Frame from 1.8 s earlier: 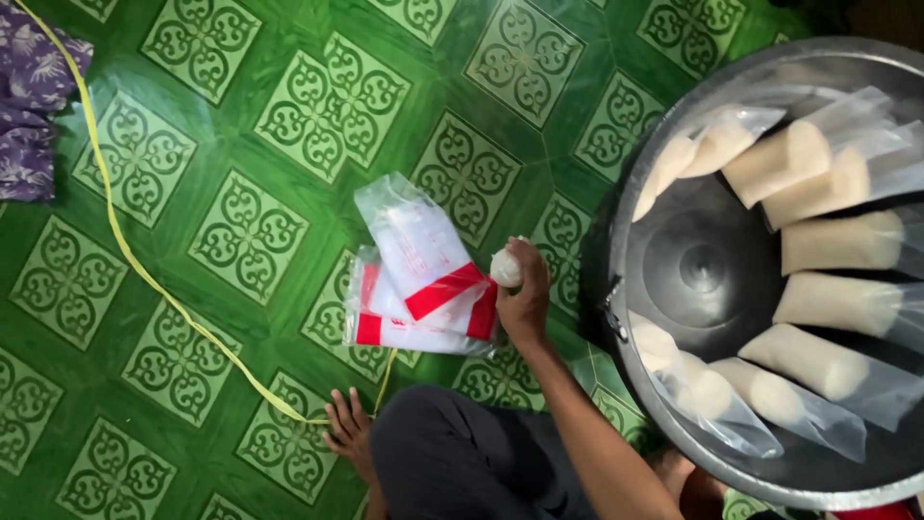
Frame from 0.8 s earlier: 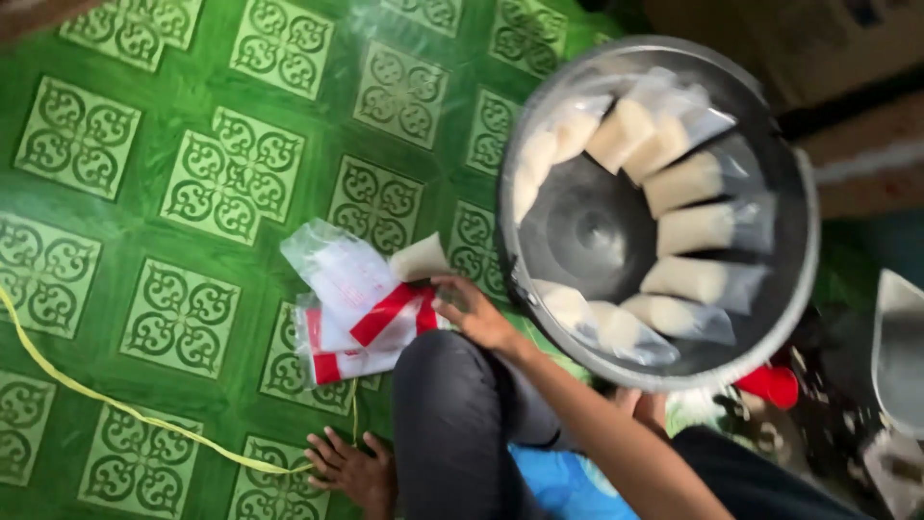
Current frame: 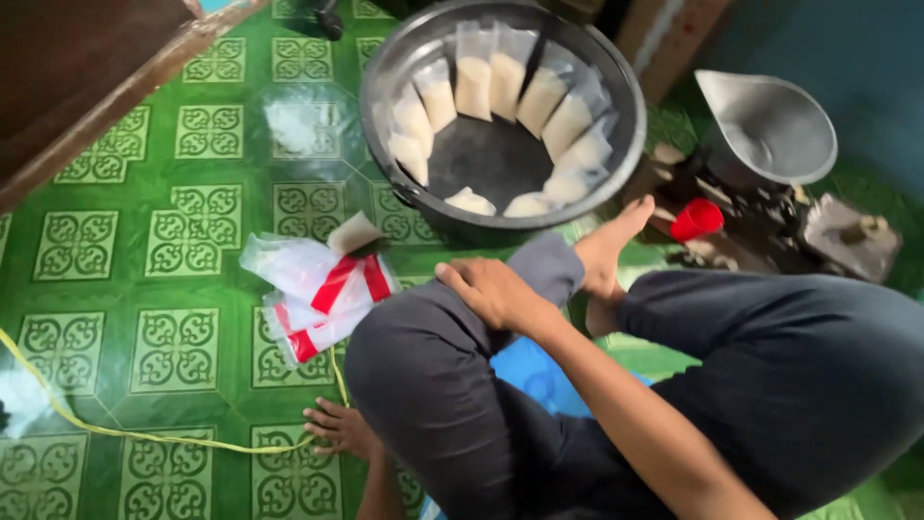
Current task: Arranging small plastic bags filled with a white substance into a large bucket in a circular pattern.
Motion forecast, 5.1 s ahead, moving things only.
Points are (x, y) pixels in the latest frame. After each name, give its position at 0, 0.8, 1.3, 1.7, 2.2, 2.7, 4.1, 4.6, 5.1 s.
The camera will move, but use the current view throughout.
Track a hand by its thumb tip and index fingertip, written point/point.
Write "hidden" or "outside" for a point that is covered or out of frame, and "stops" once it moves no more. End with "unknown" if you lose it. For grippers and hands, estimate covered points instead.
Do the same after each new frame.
small plastic bag of white substance: (410, 157) (410, 157) (410, 157) (410, 157) (410, 157) (410, 153) (626, 91) (631, 128) (618, 132)
left hand: (336, 407)/(317, 401) (328, 413)/(321, 410) (383, 264)/(357, 282) (379, 255)/(362, 271) (378, 254)/(365, 265) (382, 253)/(368, 263) (501, 212)/(465, 187) (711, 126)/(650, 94) (686, 128)/(631, 78)
right hand: (438, 266)/(467, 294) (468, 281)/(478, 301) (524, 317)/(513, 315) (516, 203)/(508, 202) (443, 143)/(440, 140) (404, 133)/(401, 118) (663, 25)/(685, 25) (694, 78)/(727, 69) (704, 54)/(691, 66)

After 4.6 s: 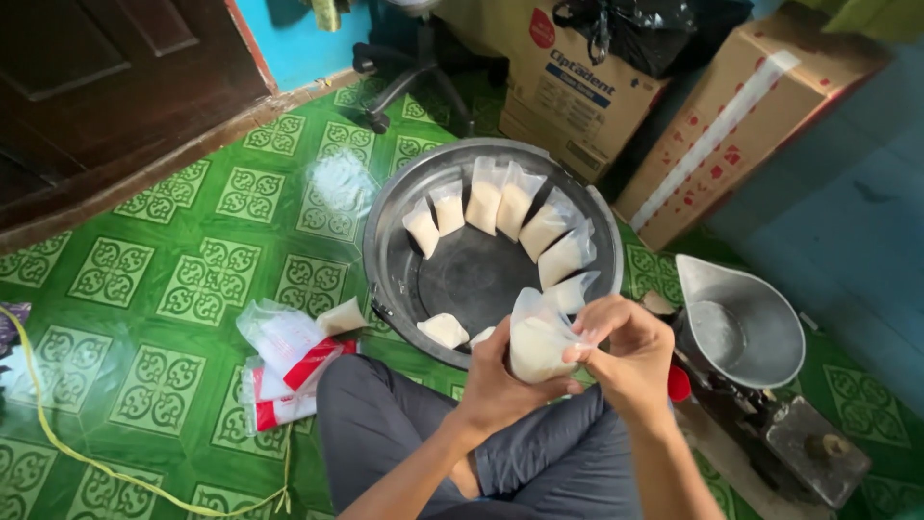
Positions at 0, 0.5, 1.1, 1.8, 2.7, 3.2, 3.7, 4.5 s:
small plastic bag of white substance: (540, 342) (522, 349) (519, 352) (526, 369) (510, 374) (497, 408) (525, 444) (550, 392)
left hand: (577, 385)/(549, 329) (552, 384)/(526, 320) (549, 383)/(527, 342) (548, 391)/(534, 363) (530, 389)/(517, 369) (533, 411)/(516, 388) (549, 454)/(528, 423) (560, 409)/(544, 372)
right hand: (560, 349)/(590, 347) (555, 346)/(549, 348) (563, 332)/(560, 328) (523, 375)/(524, 318) (550, 348)/(546, 345) (483, 371)/(540, 377) (515, 401)/(577, 404) (649, 374)/(579, 326)

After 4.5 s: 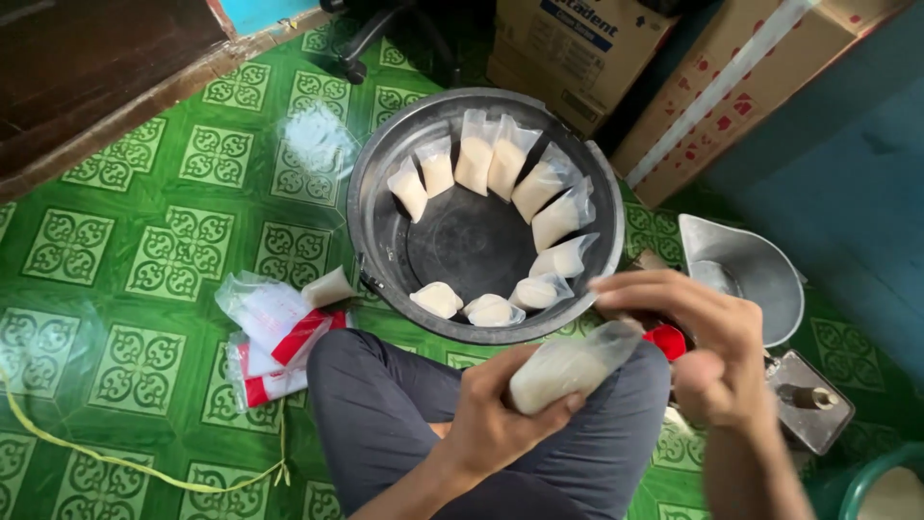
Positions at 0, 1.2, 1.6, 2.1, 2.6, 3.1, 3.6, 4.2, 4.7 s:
small plastic bag of white substance: (560, 371) (523, 401) (515, 404) (504, 393) (509, 398) (499, 414) (521, 454) (499, 387) (494, 335)
left hand: (578, 397)/(558, 356) (537, 454)/(538, 353) (541, 445)/(536, 386) (537, 426)/(520, 373) (537, 416)/(520, 377) (533, 425)/(515, 403) (558, 468)/(527, 450) (538, 411)/(536, 372) (485, 333)/(493, 326)
right hand: (706, 382)/(603, 310) (523, 348)/(506, 328) (530, 343)/(506, 342) (542, 385)/(548, 382) (566, 399)/(548, 351) (503, 396)/(539, 400) (521, 429)/(578, 419) (501, 403)/(552, 381) (490, 326)/(519, 326)

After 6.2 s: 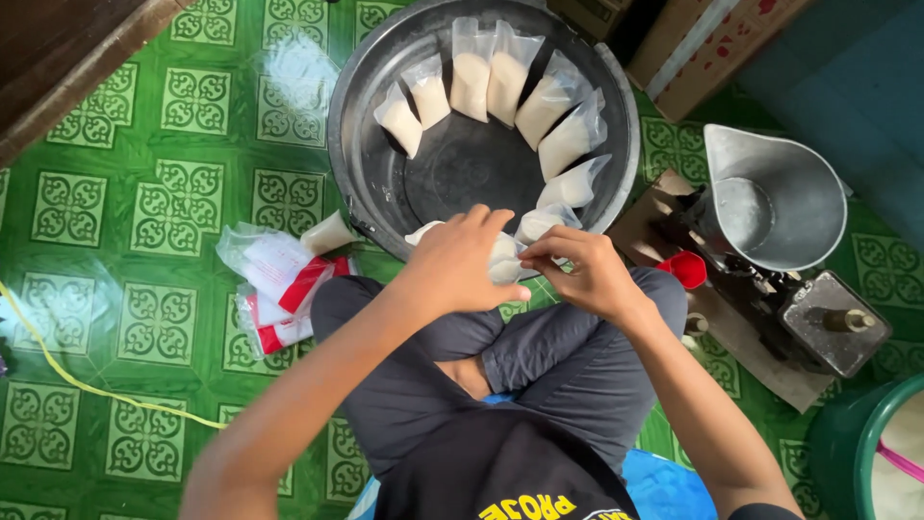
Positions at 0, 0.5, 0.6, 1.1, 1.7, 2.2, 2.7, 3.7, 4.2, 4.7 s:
small plastic bag of white substance: (505, 263) (513, 270) (514, 273) (504, 275) (502, 271) (505, 273) (498, 279) (499, 288) (499, 297) (510, 321)
left hand: (520, 294)/(507, 218) (490, 292)/(484, 271) (488, 291)/(482, 271) (478, 294)/(475, 266) (519, 304)/(489, 221) (489, 287)/(480, 261) (472, 282)/(466, 278) (467, 279)/(470, 289) (477, 282)/(470, 295) (486, 300)/(467, 323)
right hand: (527, 262)/(526, 260) (525, 264)/(525, 266) (523, 266)/(523, 267) (520, 268)/(521, 266) (517, 269)/(518, 265) (526, 268)/(523, 259) (507, 292)/(512, 256) (524, 279)/(526, 289) (508, 291)/(542, 295) (513, 309)/(552, 310)

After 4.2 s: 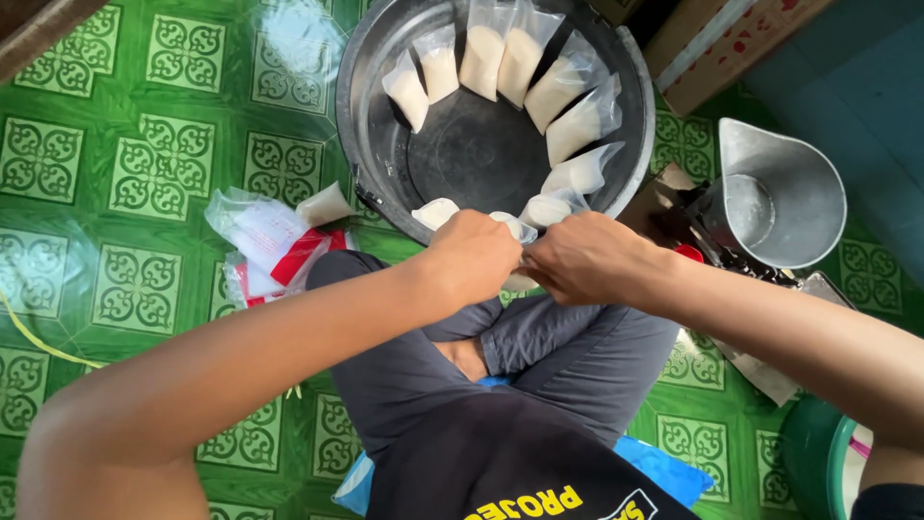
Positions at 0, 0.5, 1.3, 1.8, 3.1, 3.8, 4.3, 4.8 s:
small plastic bag of white substance: (520, 274) (534, 299) (543, 336) (535, 334) (527, 276) (524, 286) stops
left hand: (495, 258)/(487, 272) (508, 277)/(488, 299) (497, 334)/(495, 338) (488, 334)/(498, 324) (504, 269)/(498, 278) (519, 279)/(518, 311) (531, 285)/(543, 315) (520, 286)/(534, 315)
right hand: (531, 268)/(567, 274) (539, 286)/(579, 290) (555, 326)/(587, 329) (552, 331)/(585, 332) (554, 272)/(562, 292) (531, 275)/(549, 300) (530, 279)/(547, 307) (537, 276)/(538, 309)

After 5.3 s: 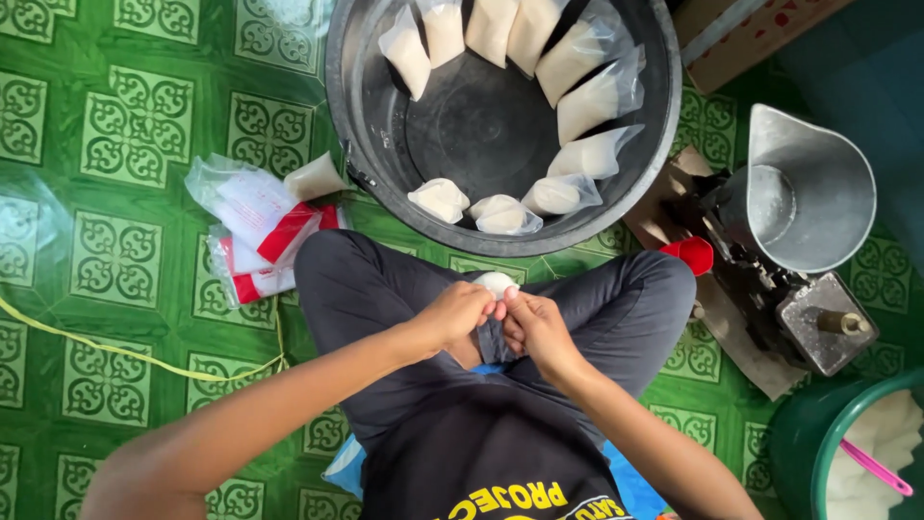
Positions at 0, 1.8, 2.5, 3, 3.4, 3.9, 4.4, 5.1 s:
small plastic bag of white substance: (495, 286) hidden outside (685, 379) (620, 366) (597, 295) (602, 123) (560, 251)
left hand: (494, 300)/(492, 317) (692, 298)/(667, 307) (852, 504)/(793, 496) (694, 346)/(606, 336) (615, 324)/(591, 370) (594, 305)/(577, 324) (632, 244)/(600, 254) (553, 260)/(521, 269)
right hand: (510, 285)/(497, 315) (615, 280)/(623, 286) (900, 458)/(846, 430) (731, 346)/(763, 339) (692, 330)/(746, 347) (618, 292)/(646, 312) (621, 208)/(631, 249) (590, 257)/(603, 261)

